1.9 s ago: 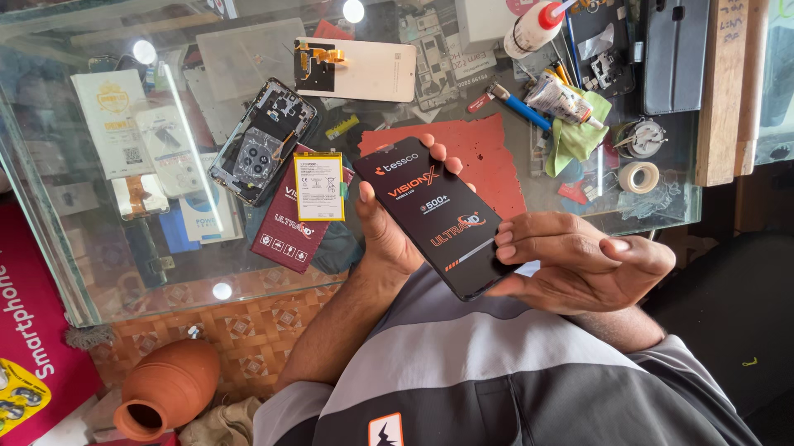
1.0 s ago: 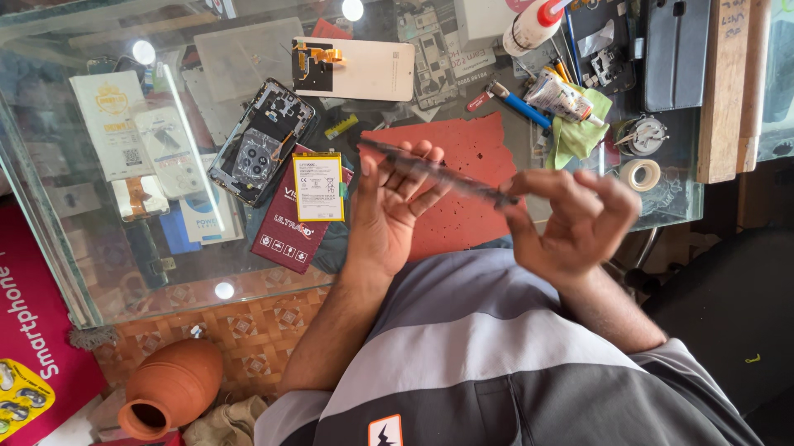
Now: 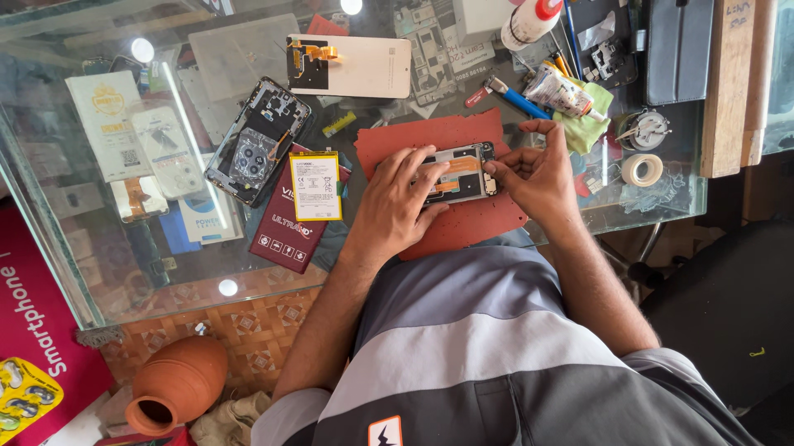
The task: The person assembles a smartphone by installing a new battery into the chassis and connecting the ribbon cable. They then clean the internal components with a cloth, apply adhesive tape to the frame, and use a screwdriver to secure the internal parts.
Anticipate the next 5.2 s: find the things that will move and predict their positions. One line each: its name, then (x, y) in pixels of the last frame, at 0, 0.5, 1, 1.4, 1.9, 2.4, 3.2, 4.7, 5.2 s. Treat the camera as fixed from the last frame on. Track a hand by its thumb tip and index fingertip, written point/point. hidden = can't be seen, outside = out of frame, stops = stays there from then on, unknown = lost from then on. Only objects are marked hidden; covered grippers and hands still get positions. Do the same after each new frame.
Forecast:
left hand: (444, 207)/(442, 162) (446, 209)/(423, 148) (427, 217)/(401, 180) (425, 210)/(400, 171) (426, 208)/(395, 185) (423, 212)/(397, 190) stops
right hand: (490, 164)/(522, 128) (483, 169)/(521, 125) (479, 169)/(518, 118) (480, 171)/(489, 117) (486, 160)/(512, 145) (433, 203)/(420, 187) (431, 212)/(411, 195) stops

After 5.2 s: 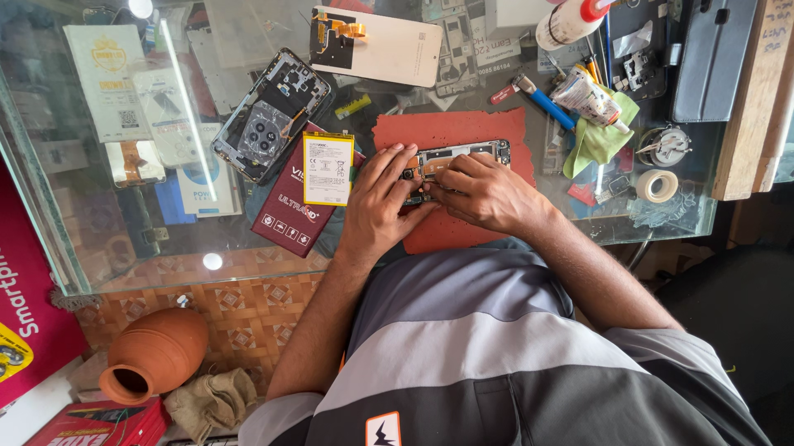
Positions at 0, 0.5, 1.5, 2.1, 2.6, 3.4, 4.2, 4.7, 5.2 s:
left hand: (436, 202)/(416, 184) (434, 203)/(414, 185) (433, 201)/(413, 186) (427, 202)/(415, 180) (439, 202)/(413, 177) (432, 201)/(419, 185) (428, 203)/(422, 183) (427, 203)/(423, 183) (420, 206)/(420, 182)
right hand: (443, 208)/(424, 189) (443, 204)/(423, 185) (444, 203)/(430, 189) (443, 213)/(448, 205) (459, 196)/(449, 180) (443, 213)/(433, 180) (443, 210)/(434, 184) (441, 210)/(434, 184) (446, 216)/(456, 203)

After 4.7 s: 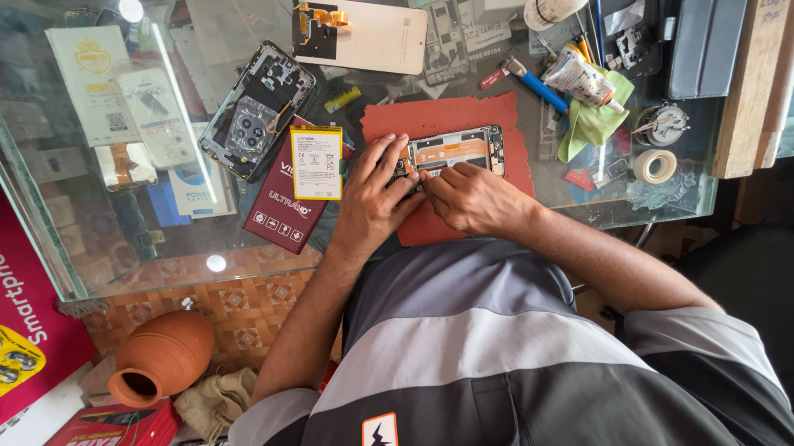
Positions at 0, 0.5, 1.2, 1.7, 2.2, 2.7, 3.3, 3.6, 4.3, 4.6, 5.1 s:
yellow-edged phone battery: (316, 164) (316, 164) (316, 164) (316, 164) (318, 159) (337, 146) (360, 164) (374, 162) (458, 157) (456, 161) (455, 163)
left hand: (423, 193)/(417, 174) (415, 197)/(415, 172) (434, 195)/(412, 177) (433, 196)/(412, 177) (346, 165)/(322, 161) (342, 164)/(334, 176) (381, 172)/(372, 177) (375, 180)/(380, 180) (434, 196)/(402, 148) stops
right hand: (437, 200)/(428, 173) (442, 206)/(452, 193) (485, 186)/(475, 167) (471, 191)/(466, 172) (501, 175)/(492, 166) (522, 168)/(510, 177) (389, 222)/(386, 168) (396, 192)/(394, 172) (482, 147)/(477, 129) (475, 148)/(468, 132) (472, 150)/(464, 134)

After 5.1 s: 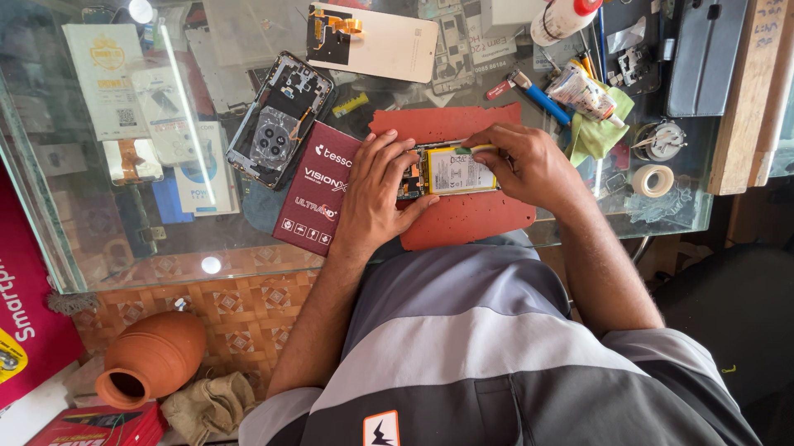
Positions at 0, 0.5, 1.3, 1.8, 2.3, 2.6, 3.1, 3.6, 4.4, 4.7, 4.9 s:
left hand: (438, 198)/(414, 157) (438, 197)/(425, 169) (436, 196)/(440, 163) (436, 194)/(441, 167) (440, 202)/(450, 156) (436, 203)/(450, 156) (441, 199)/(448, 162) (428, 205)/(409, 166) stops
right hand: (478, 158)/(470, 142) (472, 162)/(468, 144) (472, 149)/(478, 139) (475, 161)/(475, 153) (484, 170)/(473, 142) (512, 161)/(504, 149) (503, 176)/(494, 161) (459, 135)/(460, 127) (421, 153)/(431, 140) (420, 157)/(429, 141) (495, 129)/(498, 116)

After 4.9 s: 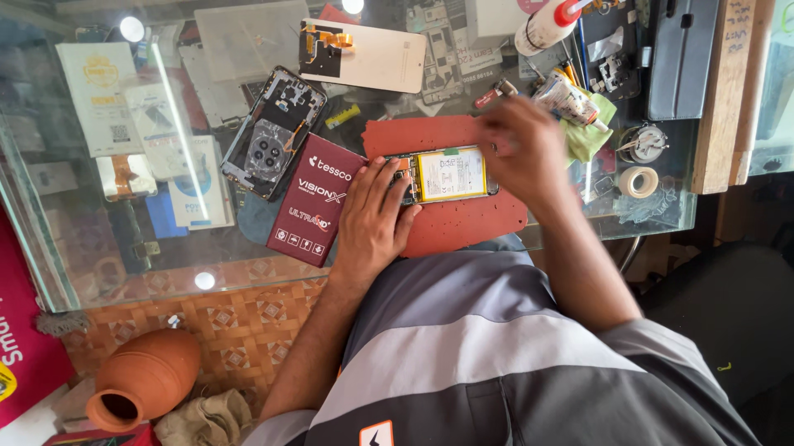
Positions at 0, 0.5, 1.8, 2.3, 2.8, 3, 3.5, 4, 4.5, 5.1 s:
light green cleaning cloth: (588, 134) (589, 143) (496, 213) (490, 213) (477, 223) (469, 229) (471, 227) (473, 221) (475, 223) (502, 205)
left hand: (419, 205)/(404, 177) (425, 205)/(399, 162) (474, 229)/(473, 209) (477, 218)/(471, 210) (474, 205)/(465, 212) (463, 204)/(475, 207) (474, 204)/(471, 206) (471, 201)/(470, 204) (457, 208)/(459, 213) (458, 199)/(456, 197)
right hand: (484, 135)/(486, 122) (582, 175)/(589, 178) (522, 188)/(521, 189) (502, 203)/(499, 195) (492, 203)/(496, 193) (502, 217)/(485, 207) (492, 208)/(496, 187) (496, 202)/(495, 180) (490, 224)/(480, 208) (487, 214)/(488, 199)

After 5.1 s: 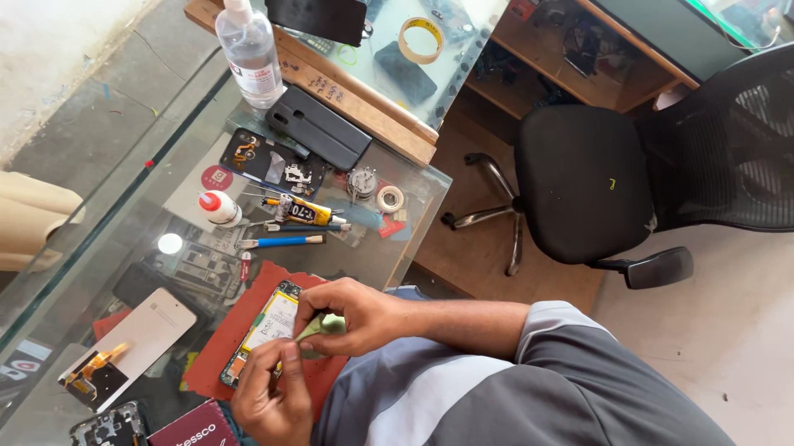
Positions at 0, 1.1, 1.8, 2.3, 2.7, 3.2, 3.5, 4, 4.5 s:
light green cleaning cloth: (320, 328) (307, 352) (300, 365) (311, 368) (296, 342) (297, 334) (291, 335) stops
left hand: (291, 345)/(290, 343) (289, 353)/(300, 341) (268, 383)/(274, 385) (290, 389)/(300, 383) (262, 383)/(264, 383) (294, 365)/(275, 359) (295, 365)/(276, 359) (296, 365)/(278, 363) (298, 364)/(280, 364)
right hand: (308, 349)/(302, 335) (317, 341)/(297, 344) (297, 369)/(293, 358) (296, 387)/(286, 379) (284, 354)/(280, 344) (282, 345)/(279, 335) stops

